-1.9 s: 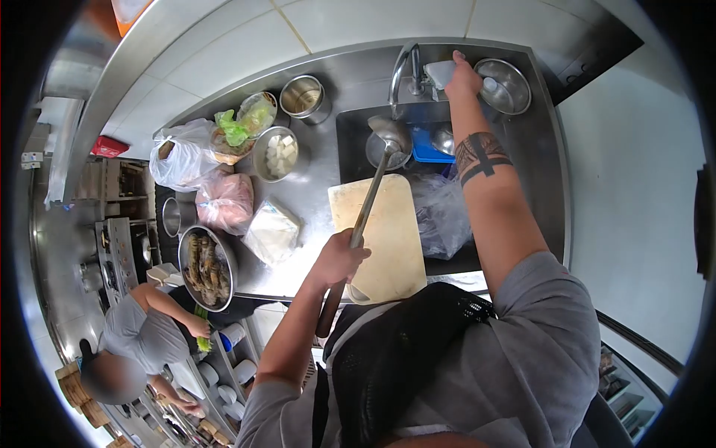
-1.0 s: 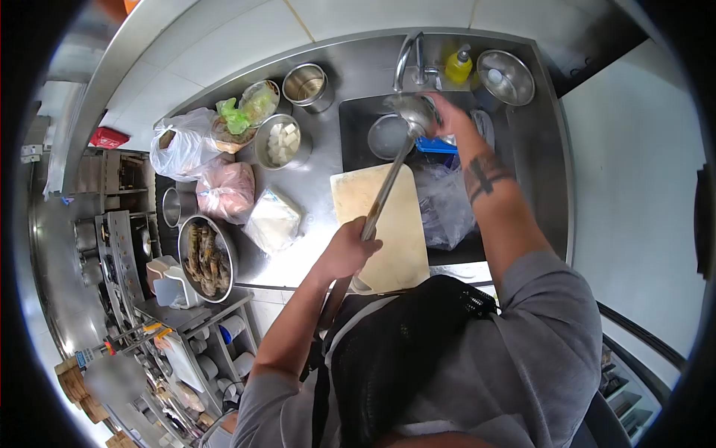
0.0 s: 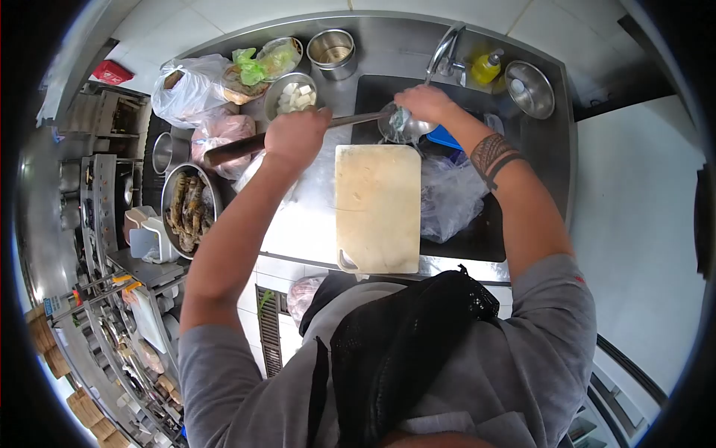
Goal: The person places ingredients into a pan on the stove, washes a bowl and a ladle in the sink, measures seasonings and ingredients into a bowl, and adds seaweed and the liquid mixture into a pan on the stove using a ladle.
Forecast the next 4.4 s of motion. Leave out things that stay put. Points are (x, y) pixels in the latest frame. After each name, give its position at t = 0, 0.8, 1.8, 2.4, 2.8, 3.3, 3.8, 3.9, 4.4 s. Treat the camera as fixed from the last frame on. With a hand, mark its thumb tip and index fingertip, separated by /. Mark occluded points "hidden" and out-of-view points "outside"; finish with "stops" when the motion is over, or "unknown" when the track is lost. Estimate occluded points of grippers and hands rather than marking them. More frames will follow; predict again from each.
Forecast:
long steel ladle with wooden handle: (333, 122) (381, 190) (404, 148) (387, 161) (369, 153) (367, 155) (384, 157) (385, 156) (399, 156)
gray scouring sponge: (403, 119) (429, 92) (521, 95) stops
left hand: (308, 128)/(316, 120) (366, 210)/(356, 234) (402, 138)/(411, 162) (394, 185)/(383, 189) (353, 188)/(350, 174) (345, 193)/(345, 179) (379, 176)/(389, 174) (381, 174)/(389, 172) (387, 160)/(411, 165)
right hand: (414, 108)/(401, 99) (433, 92)/(419, 88) (437, 70)/(432, 67) (408, 73)/(407, 72) (403, 80)/(410, 78) (408, 82)/(408, 94) (401, 91)/(396, 93) (410, 93)/(410, 92) (421, 102)/(411, 103)

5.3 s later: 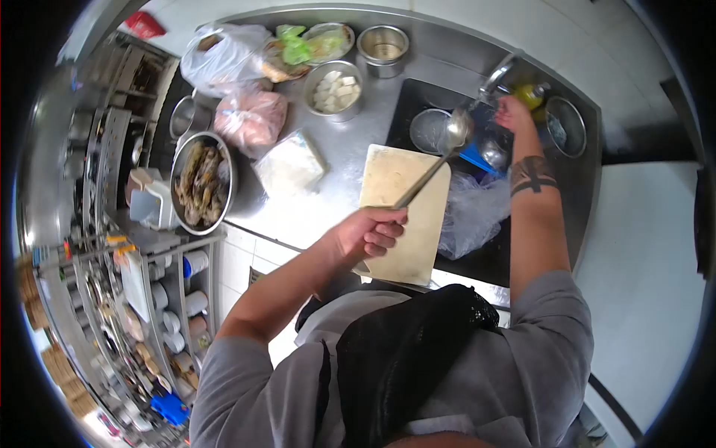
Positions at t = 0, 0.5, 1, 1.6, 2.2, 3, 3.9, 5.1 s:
long steel ladle with wooden handle: (414, 190) (343, 228) (186, 274) (84, 238) (107, 194) (126, 156) (135, 157) (103, 152)
white paper order ticket: hidden hidden hidden (71, 352) (71, 352) (76, 355) (54, 309) hidden
left hand: (403, 211)/(396, 223) (335, 252)/(321, 267) (194, 286)/(192, 299) (96, 249)/(102, 247) (95, 328)/(98, 327) (79, 359)/(79, 358) (59, 315)/(60, 316) (101, 150)/(106, 150)
right hand: (496, 96)/(496, 102) (506, 110)/(512, 94) (385, 149)/(385, 142) (118, 270)/(114, 262) (107, 195)/(108, 194) (130, 160)/(130, 158) (139, 157)/(139, 156) (104, 144)/(106, 141)

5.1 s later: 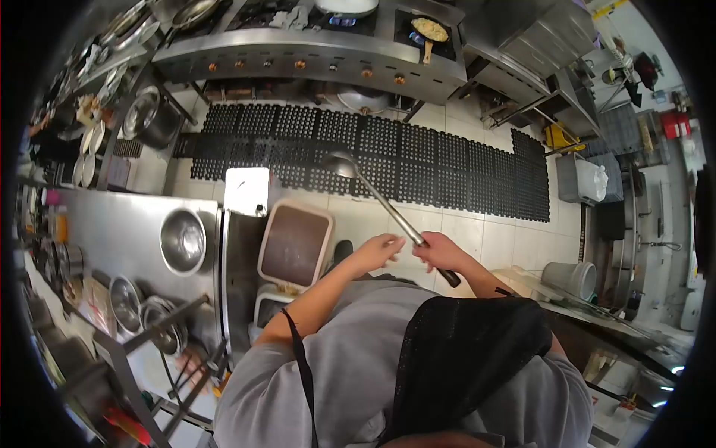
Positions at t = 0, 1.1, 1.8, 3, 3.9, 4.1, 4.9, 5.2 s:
long steel ladle with wooden handle: (389, 209) (316, 123) (308, 95) (116, 99) (75, 102) stops
left hand: (399, 242)/(396, 250) (332, 127)/(333, 130) (322, 104)/(323, 106) (128, 104)/(124, 110) (80, 91)/(78, 99) (79, 93)/(79, 100) (74, 93)/(76, 96) (75, 96)/(76, 100)
right hand: (415, 254)/(419, 253) (367, 72)/(365, 79) (353, 94)/(356, 102) (130, 44)/(130, 47) (103, 76)/(104, 79) (106, 73)/(107, 76) unknown

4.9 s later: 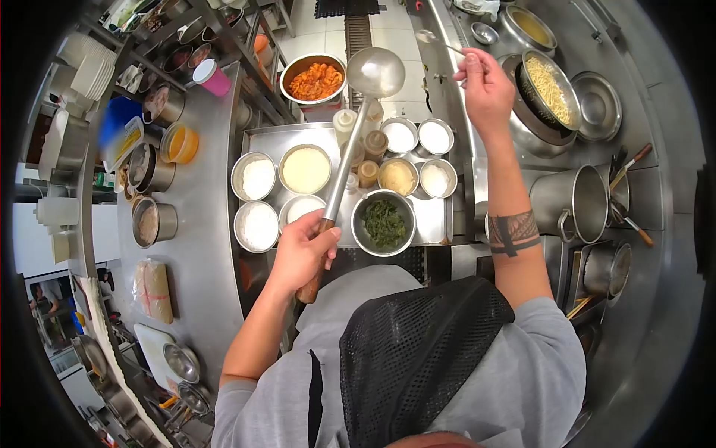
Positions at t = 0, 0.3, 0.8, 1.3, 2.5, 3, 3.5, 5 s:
long steel ladle with wooden handle: (346, 166) (335, 169) (335, 166) (330, 172) (382, 171) (386, 167) (401, 163) (392, 177)
small metal spoon: (443, 45) (418, 132) (420, 135) (428, 130) (446, 148) (455, 146) (462, 130) (425, 175)
left hand: (337, 231)/(339, 220) (333, 234)/(332, 219) (332, 235)/(330, 219) (329, 237)/(328, 222) (372, 224)/(372, 214) (377, 223)/(376, 214) (391, 214)/(391, 213) (384, 224)/(384, 213)
right hand: (471, 60)/(462, 56) (437, 124)/(432, 128) (441, 131)/(435, 133) (447, 124)/(441, 126) (466, 149)/(460, 148) (479, 149)/(472, 149) (481, 123)/(476, 126) (447, 170)/(442, 171)

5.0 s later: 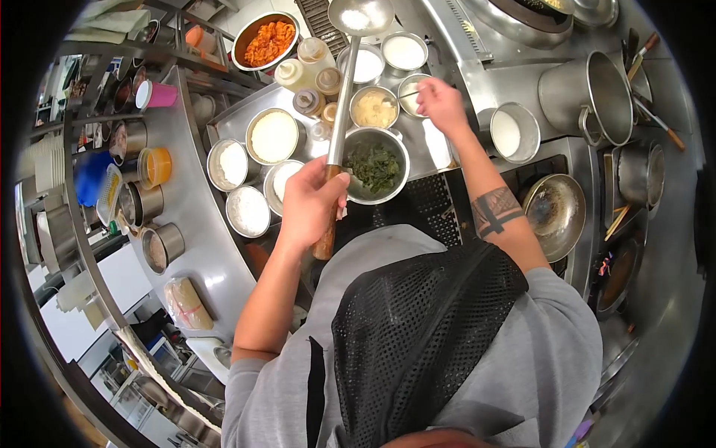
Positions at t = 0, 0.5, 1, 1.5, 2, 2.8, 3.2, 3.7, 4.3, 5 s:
long steel ladle with wooden handle: (341, 118) (336, 116) (325, 115) (329, 123) (312, 143) (218, 248) (214, 272) (216, 293) (259, 328) (516, 405)
small metal spoon: (401, 97) (381, 110) (406, 94) outside (389, 61) hidden hidden hidden hidden hidden
squeeze bottle of amber oil: (322, 131) (322, 131) (322, 131) (322, 131) (322, 131) (320, 132) (326, 123) (207, 105) (348, 257) (524, 405)
left hand: (347, 177)/(348, 162) (340, 181)/(343, 168) (331, 181)/(334, 171) (334, 197)/(339, 189) (323, 220)/(325, 201) (256, 320)/(250, 298) (245, 331)/(242, 313) (245, 342)/(244, 330) (272, 363)/(273, 355) (471, 421)/(478, 410)
right hand: (424, 84)/(419, 87) (396, 99)/(392, 104) (428, 82)/(421, 86) outside (444, 56)/(438, 56) (315, 150)/(316, 137) (315, 139)/(314, 131) (92, 251)/(69, 123) (361, 394)/(318, 362) (515, 420)/(522, 418)

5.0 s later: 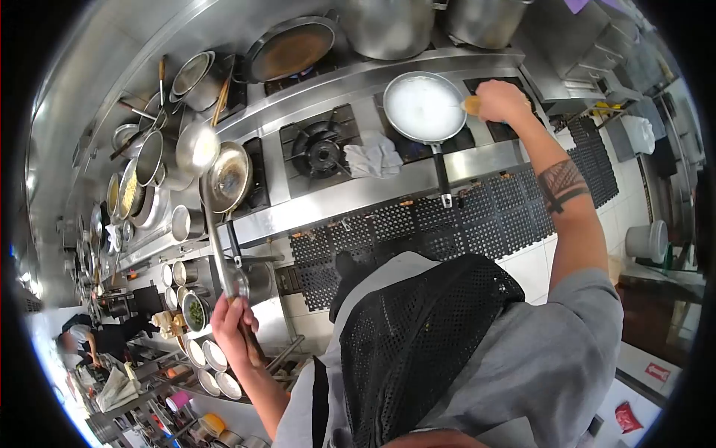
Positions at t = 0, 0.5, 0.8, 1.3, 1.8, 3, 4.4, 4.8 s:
long steel ladle with wooden handle: (214, 241) (303, 181) (281, 192) (184, 300) (168, 393) (406, 154) (490, 110) (486, 132)
squeeze bottle of amber oil: (477, 105) (504, 82) (520, 106) (358, 211) (171, 331) hidden hidden hidden
left hand: (237, 301)/(237, 288) (309, 253)/(311, 238) (289, 259)/(292, 247) (206, 344)/(203, 328) (192, 414)/(189, 407) (401, 233)/(402, 222) (450, 178)/(448, 181) (457, 188)/(458, 192)
right hand: (490, 118)/(489, 102) (517, 97)/(514, 84) (536, 113)/(535, 98) (344, 208)/(351, 183) (171, 338)/(161, 331) (426, 232)/(431, 215) (534, 151)/(525, 129) (535, 158)/(519, 153)

